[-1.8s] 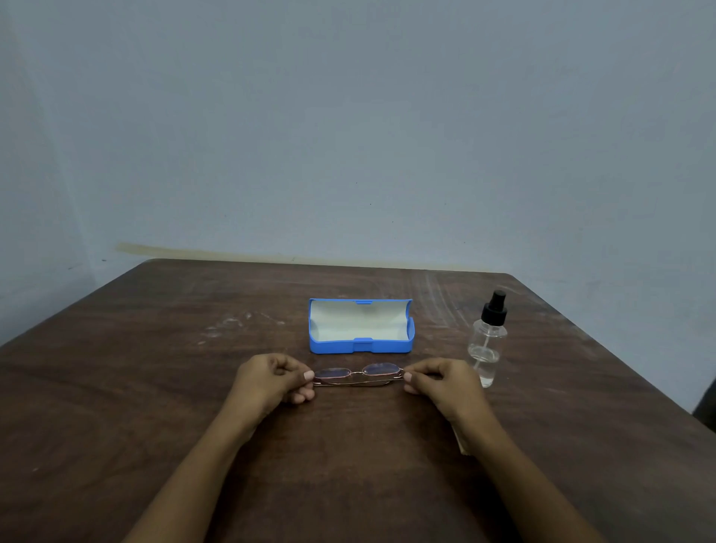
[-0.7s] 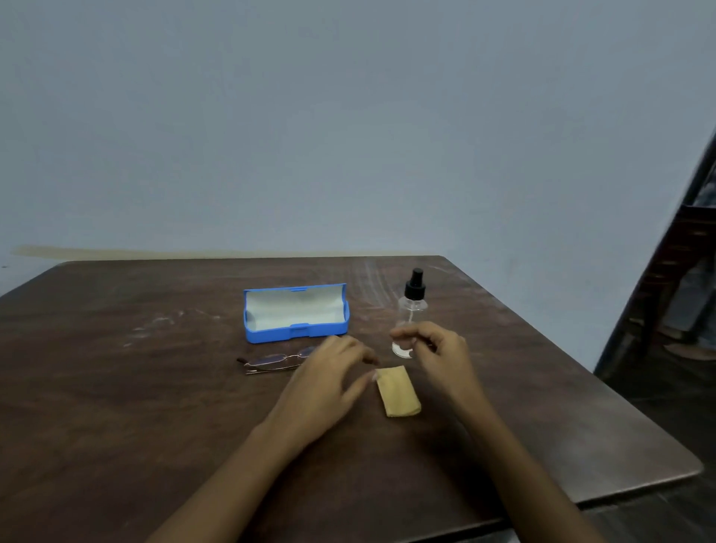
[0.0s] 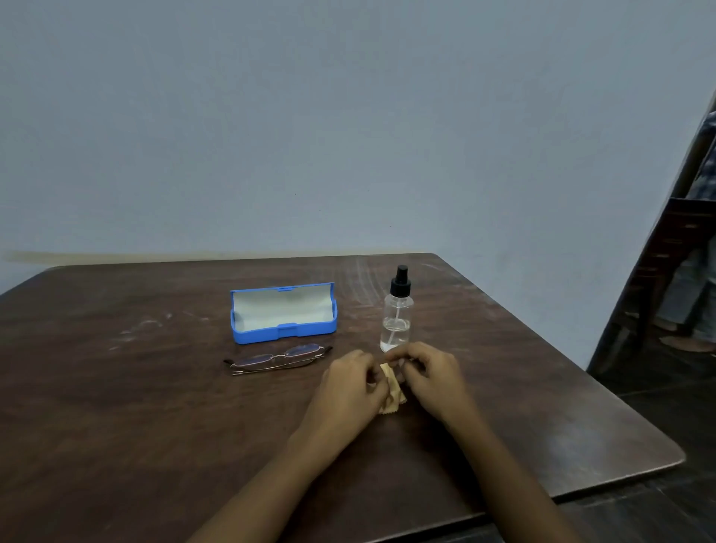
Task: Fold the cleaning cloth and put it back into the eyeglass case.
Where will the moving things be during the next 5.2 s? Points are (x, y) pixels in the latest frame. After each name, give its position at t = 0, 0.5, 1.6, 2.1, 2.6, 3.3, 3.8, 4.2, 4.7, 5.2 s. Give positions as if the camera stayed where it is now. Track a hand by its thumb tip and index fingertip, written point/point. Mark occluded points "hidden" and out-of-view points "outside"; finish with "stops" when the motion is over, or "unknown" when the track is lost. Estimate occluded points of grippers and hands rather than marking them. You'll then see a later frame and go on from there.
yellow cleaning cloth: (389, 389) (390, 384) (291, 313) (274, 308) (273, 302) (274, 308) (274, 311) (269, 311) (265, 310) (262, 320)
left hand: (389, 375)/(382, 379) (394, 381)/(385, 380) (248, 300)/(257, 306) (240, 300)/(241, 299) (242, 301)/(244, 287) (243, 305)/(246, 293) (238, 314)/(246, 312) (239, 311)/(251, 302) (234, 319)/(247, 306) (222, 312)/(226, 313)
right hand: (406, 363)/(384, 356) (404, 363)/(381, 356) (332, 313)/(335, 297) (322, 298)/(315, 295) (326, 300)/(317, 291) (322, 302)/(317, 292) (318, 305)/(314, 303) (311, 305)/(309, 306) (306, 302)/(313, 322) (329, 306)/(320, 301)

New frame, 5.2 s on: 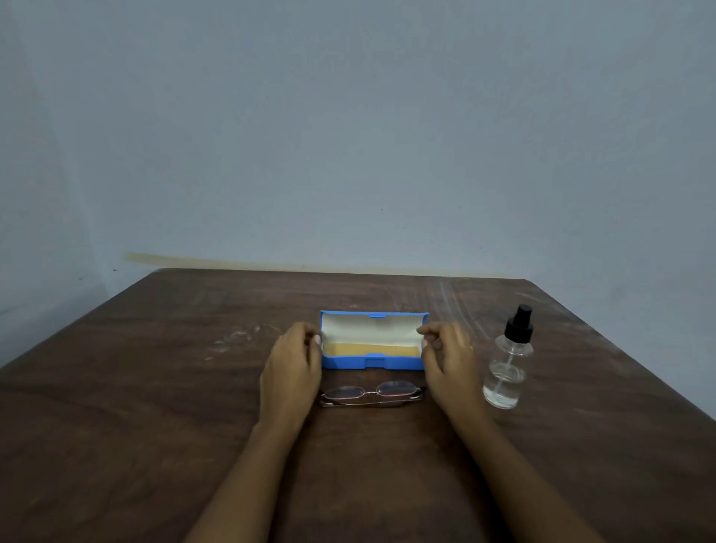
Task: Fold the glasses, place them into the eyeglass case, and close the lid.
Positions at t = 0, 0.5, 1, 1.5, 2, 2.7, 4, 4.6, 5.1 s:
wire-frame eyeglasses: (371, 394) (371, 394) (371, 392) (375, 377) (378, 334) (389, 326) (369, 386) (366, 363) (363, 342)
left hand: (315, 334)/(318, 334) (324, 360)/(306, 392) (327, 402)/(323, 398) (327, 376)/(327, 381) (335, 356)/(338, 362) (358, 364)/(359, 369) (322, 364)/(336, 353) (317, 364)/(320, 349) (321, 341)/(325, 327)
right hand: (427, 339)/(416, 331) (440, 376)/(429, 363) (421, 393)/(423, 372) (424, 379)/(428, 372) (393, 366)/(392, 370) (376, 350)/(372, 350) (397, 395)/(386, 394) (420, 358)/(413, 351) (417, 338)/(407, 336)

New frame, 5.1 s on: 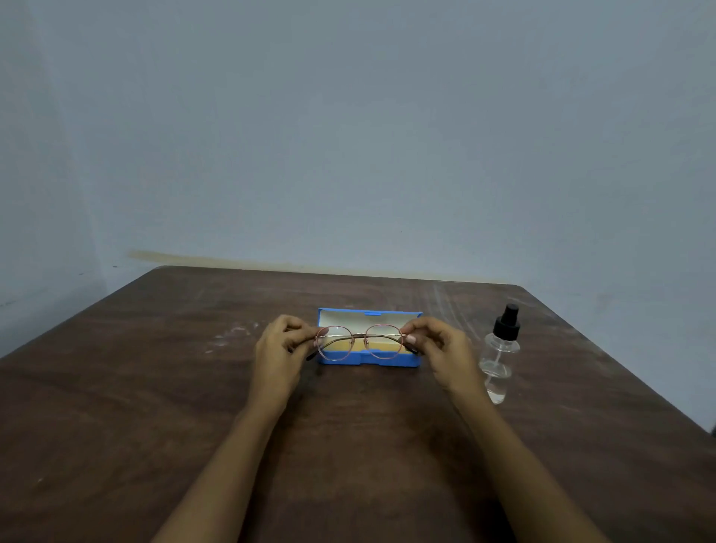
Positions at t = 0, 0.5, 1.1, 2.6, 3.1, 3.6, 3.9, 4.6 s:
left hand: (319, 337)/(323, 324) (318, 334)/(321, 329) (321, 327)/(326, 322) (330, 333)/(334, 329) (329, 334)/(335, 331) (313, 303)/(315, 299) (313, 302)/(328, 305) (332, 327)/(338, 316)
right hand: (411, 336)/(401, 333) (414, 332)/(404, 327) (405, 335)/(402, 329) (409, 338)/(405, 333) (411, 337)/(403, 335) (425, 316)/(425, 311) (419, 305)/(407, 304) (400, 336)/(387, 321)

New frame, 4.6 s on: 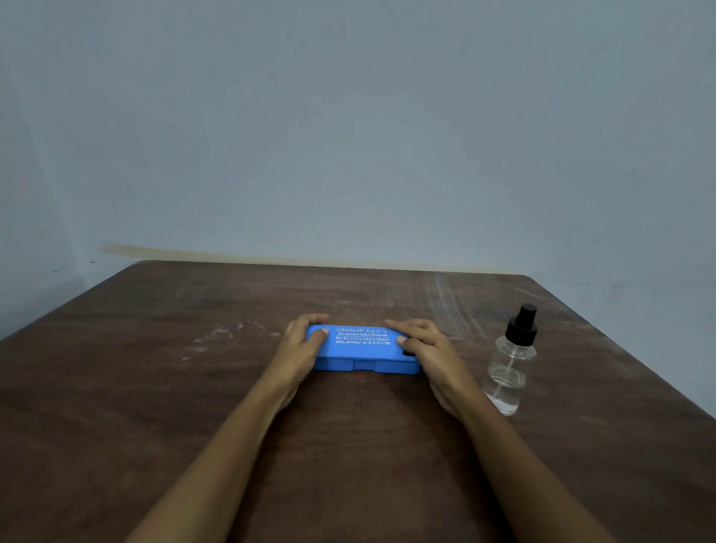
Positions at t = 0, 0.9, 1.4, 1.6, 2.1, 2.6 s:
blue eyeglass case: (365, 347) (365, 349) (364, 347) (365, 347) (370, 363) (371, 375)
left hand: (323, 328)/(329, 316) (327, 330)/(333, 320) (319, 334)/(302, 325) (318, 346)/(306, 329) (319, 368)/(311, 341) (319, 379)/(309, 353)
right hand: (398, 337)/(385, 320) (399, 347)/(387, 325) (397, 344)/(416, 319) (406, 351)/(422, 326) (439, 369)/(441, 339) (444, 376)/(443, 348)

